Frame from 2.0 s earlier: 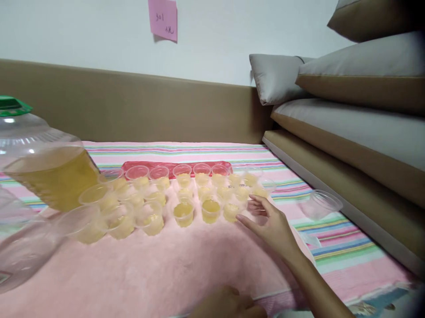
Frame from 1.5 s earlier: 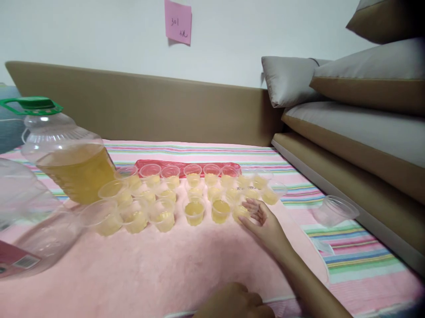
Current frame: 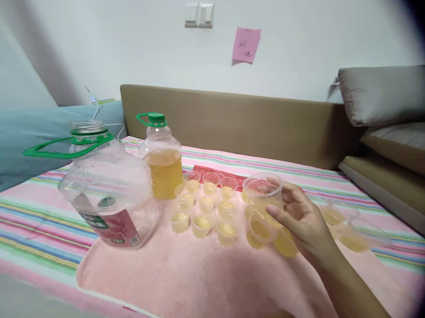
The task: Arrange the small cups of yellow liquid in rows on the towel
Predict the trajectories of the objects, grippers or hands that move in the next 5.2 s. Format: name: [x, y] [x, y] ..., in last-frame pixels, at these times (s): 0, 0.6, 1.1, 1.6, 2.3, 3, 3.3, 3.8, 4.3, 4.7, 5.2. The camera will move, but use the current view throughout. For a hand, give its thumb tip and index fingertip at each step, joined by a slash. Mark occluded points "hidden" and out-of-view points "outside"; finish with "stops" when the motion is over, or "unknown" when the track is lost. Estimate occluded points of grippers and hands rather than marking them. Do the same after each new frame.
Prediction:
small clear plastic cup: [263, 200] [255, 212] [252, 217] [253, 217] [249, 217] [240, 216] [238, 213] [234, 213] [238, 210] stops
right hand: [266, 204]/[269, 181] [250, 221]/[252, 194] [249, 224]/[247, 199] [249, 225]/[246, 198] [249, 226]/[245, 202] [243, 223]/[239, 202] [240, 221]/[241, 195] [239, 219]/[241, 190] [242, 218]/[244, 193] [245, 214]/[242, 194] [246, 215]/[252, 183]

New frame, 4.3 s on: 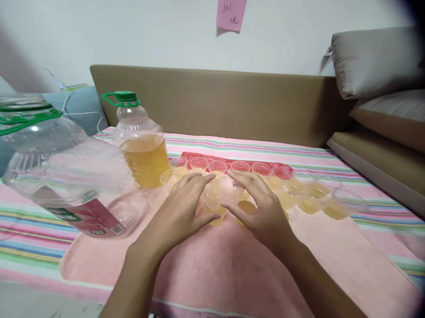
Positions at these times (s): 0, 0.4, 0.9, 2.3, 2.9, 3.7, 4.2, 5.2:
left hand: [218, 210]/[217, 178] [211, 205]/[218, 177] [223, 199]/[215, 181] [218, 203]/[215, 178] [217, 199]/[213, 177] stops
right hand: [226, 199]/[227, 174] [228, 196]/[224, 175] [230, 196]/[234, 163] [232, 195]/[231, 169] [240, 198]/[237, 177] [239, 198]/[238, 177] [239, 199]/[237, 180] [234, 200]/[234, 182]

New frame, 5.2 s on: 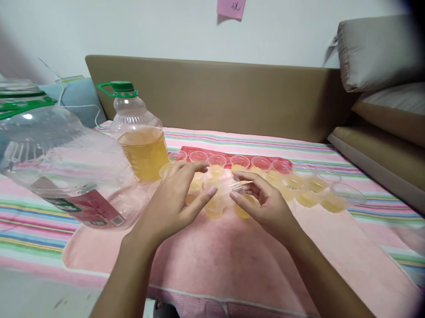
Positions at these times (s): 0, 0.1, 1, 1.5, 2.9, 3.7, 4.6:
left hand: [215, 189]/[211, 169] [215, 188]/[210, 170] [215, 188]/[210, 169] [215, 189]/[210, 170] [216, 201]/[217, 173] [221, 195]/[218, 172] [218, 199]/[217, 172]
right hand: [232, 193]/[233, 175] [234, 191]/[235, 173] [238, 191]/[237, 174] [231, 193]/[232, 175] [228, 191]/[266, 144] [233, 188]/[248, 151] [231, 189]/[275, 145]

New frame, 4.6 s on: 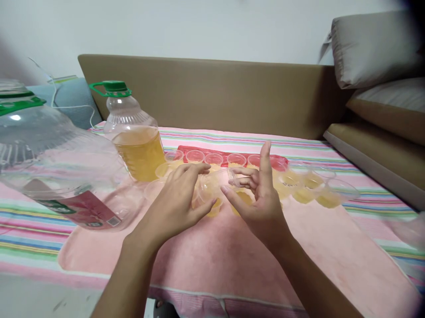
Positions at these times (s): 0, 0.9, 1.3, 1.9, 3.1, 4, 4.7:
small clear plastic cup: [217, 185] [217, 186] [219, 184] [218, 184] [223, 181] [228, 164] [244, 175]
left hand: [213, 198]/[212, 171] [219, 202]/[215, 167] [217, 197]/[213, 173] [218, 197]/[214, 174] [214, 193]/[218, 169] [228, 167]/[208, 157] [245, 193]/[228, 160]
right hand: [226, 187]/[269, 143] [226, 188]/[256, 144] [227, 187]/[230, 159] [227, 189]/[228, 161] [230, 188]/[233, 175] [241, 176]/[237, 165] [259, 178]/[264, 147]

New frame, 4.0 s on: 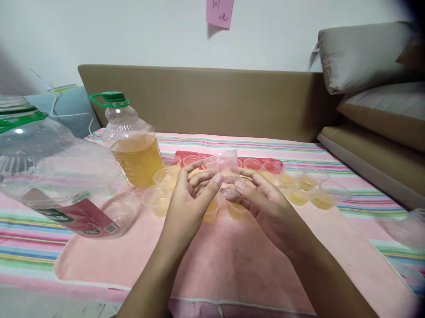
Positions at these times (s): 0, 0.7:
small clear plastic cup: [222, 170] [237, 180]
left hand: [222, 173]/[204, 163] [239, 198]/[222, 166]
right hand: [235, 181]/[231, 171] [250, 183]/[256, 153]

